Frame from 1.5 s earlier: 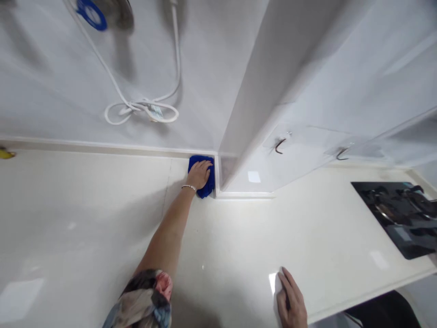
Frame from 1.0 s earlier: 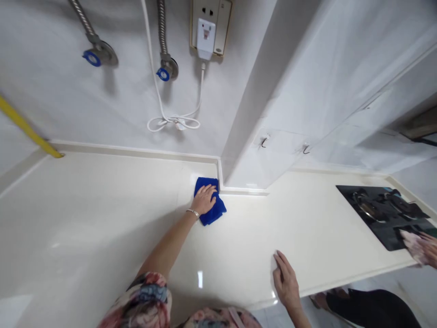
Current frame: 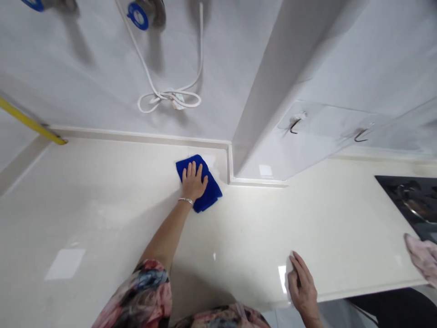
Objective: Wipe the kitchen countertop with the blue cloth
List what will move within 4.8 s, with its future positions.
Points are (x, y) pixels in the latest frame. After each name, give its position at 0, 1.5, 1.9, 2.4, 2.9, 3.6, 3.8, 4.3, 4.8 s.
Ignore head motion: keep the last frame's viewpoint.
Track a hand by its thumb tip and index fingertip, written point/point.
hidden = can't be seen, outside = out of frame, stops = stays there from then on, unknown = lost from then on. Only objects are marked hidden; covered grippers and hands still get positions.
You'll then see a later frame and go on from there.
blue cloth: (199, 182) (217, 194) (203, 228) (210, 182) (217, 165) (216, 168) (214, 178) (216, 179) (217, 165)
left hand: (206, 176)/(201, 165) (223, 191)/(225, 181) (212, 221)/(215, 205) (217, 175)/(216, 165) (224, 160)/(225, 152) (223, 162)/(225, 157) (221, 172)/(224, 166) (223, 174)/(225, 162) (225, 159)/(226, 151)

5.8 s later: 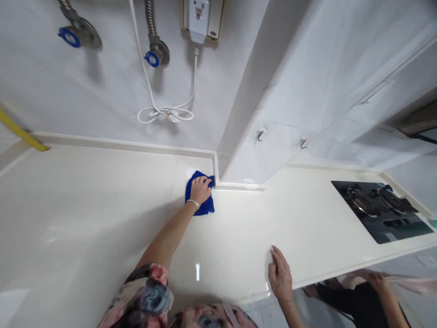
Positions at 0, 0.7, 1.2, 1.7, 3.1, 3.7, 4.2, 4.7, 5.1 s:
blue cloth: (200, 193) (202, 183) (203, 172) (200, 190) (203, 175) (203, 172) (200, 183) (202, 174) (202, 173)
left hand: (207, 188)/(212, 182) (210, 179)/(212, 171) (211, 167)/(212, 160) (208, 185)/(212, 178) (211, 171)/(212, 164) (210, 167)/(212, 162) (209, 179)/(211, 171) (210, 170)/(211, 163) (211, 167)/(212, 162)

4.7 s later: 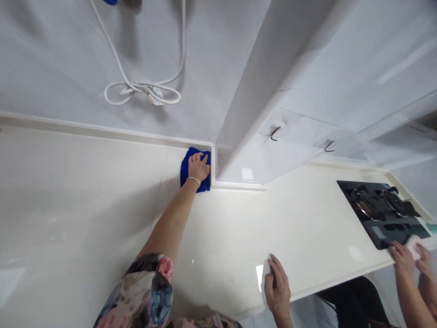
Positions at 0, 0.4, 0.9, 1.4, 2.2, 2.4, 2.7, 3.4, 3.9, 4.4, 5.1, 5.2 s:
blue cloth: (196, 169) (196, 168) (192, 188) (188, 206) (197, 169) (197, 165) (194, 175) (191, 224) (184, 215) (196, 174) (194, 176) (192, 184)
left hand: (206, 165)/(207, 156) (206, 162)/(208, 155) (203, 183)/(207, 175) (200, 200)/(207, 188) (206, 165)/(209, 158) (206, 161)/(208, 153) (204, 171)/(208, 163) (203, 221)/(214, 211) (196, 210)/(203, 197) (206, 169)/(209, 161) (204, 172)/(208, 165) (203, 179)/(207, 172)

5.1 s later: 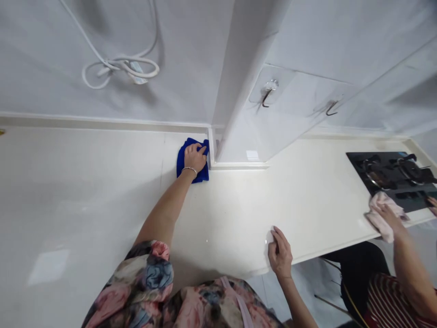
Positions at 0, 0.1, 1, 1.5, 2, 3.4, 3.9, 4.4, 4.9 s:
blue cloth: (193, 160) (191, 168) (191, 178) (194, 150) (193, 175) (246, 197) (251, 183) (210, 202) (160, 261)
left hand: (202, 155)/(206, 148) (202, 162)/(206, 155) (202, 173)/(203, 160) (204, 144)/(206, 137) (203, 169)/(206, 158) (262, 198)/(265, 187) (264, 184)/(266, 173) (225, 199)/(226, 185) (180, 250)/(183, 229)

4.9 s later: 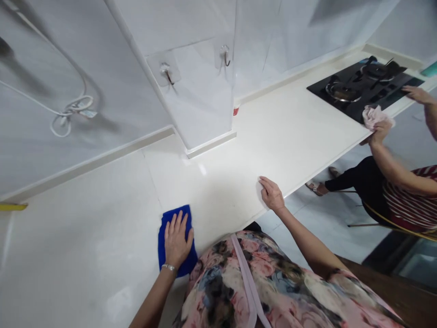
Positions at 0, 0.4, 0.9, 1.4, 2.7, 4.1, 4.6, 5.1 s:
blue cloth: (177, 240) (205, 213) (237, 174) (210, 210) (163, 158) (210, 205) (153, 258) outside
left hand: (190, 227)/(187, 212) (219, 208)/(222, 196) (250, 172)/(252, 162) (224, 205)/(227, 193) (167, 148)/(160, 144) (222, 201)/(221, 187) (162, 244)/(159, 230) (40, 327)/outside

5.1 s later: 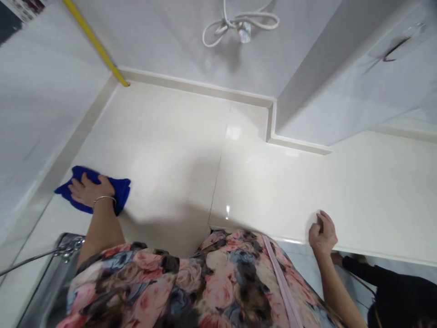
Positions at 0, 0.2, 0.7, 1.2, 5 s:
blue cloth: (94, 190) (92, 190) (163, 161) (248, 170) (312, 166)
left hand: (102, 174)/(86, 174) (104, 177)/(83, 175) (180, 157)/(164, 143) (262, 170)/(259, 156) (329, 170)/(328, 160)
right hand: (319, 224)/(317, 214) (318, 224)/(317, 214) (317, 220)/(314, 210) (313, 217)/(314, 206) (286, 268)/(287, 269)

